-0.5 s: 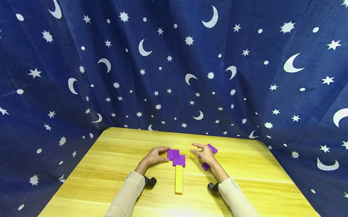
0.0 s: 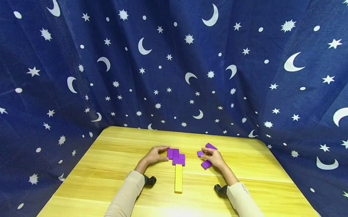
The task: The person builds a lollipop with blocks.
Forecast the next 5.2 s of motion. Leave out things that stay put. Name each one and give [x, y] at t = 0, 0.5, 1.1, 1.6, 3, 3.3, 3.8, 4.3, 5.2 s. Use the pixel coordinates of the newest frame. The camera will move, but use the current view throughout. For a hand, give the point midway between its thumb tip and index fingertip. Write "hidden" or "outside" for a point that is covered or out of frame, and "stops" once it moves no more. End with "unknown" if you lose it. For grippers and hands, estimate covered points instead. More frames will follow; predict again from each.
small light purple cube: [200, 154] [198, 153] [185, 149] [182, 151] stops
purple rectangular block: [207, 165] [207, 165] [207, 165] [207, 165] [207, 165] [207, 165] [207, 164] [201, 159] [188, 155]
right hand: [206, 154] [203, 154] [189, 150] [186, 153] [195, 147] [207, 152] [215, 166] [206, 161] [193, 156]

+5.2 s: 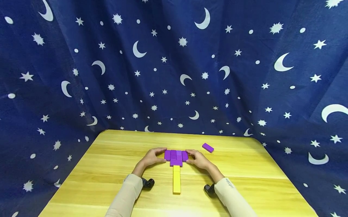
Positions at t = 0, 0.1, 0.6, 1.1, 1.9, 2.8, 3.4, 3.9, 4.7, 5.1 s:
purple rectangular block: [208, 148] [208, 148] [208, 148] [208, 148] [208, 148] [208, 147] [195, 145] [180, 146] [176, 148] [176, 148]
right hand: [190, 157] [190, 157] [189, 157] [189, 157] [198, 149] [215, 150] [201, 147] [186, 148] [182, 149] [182, 149]

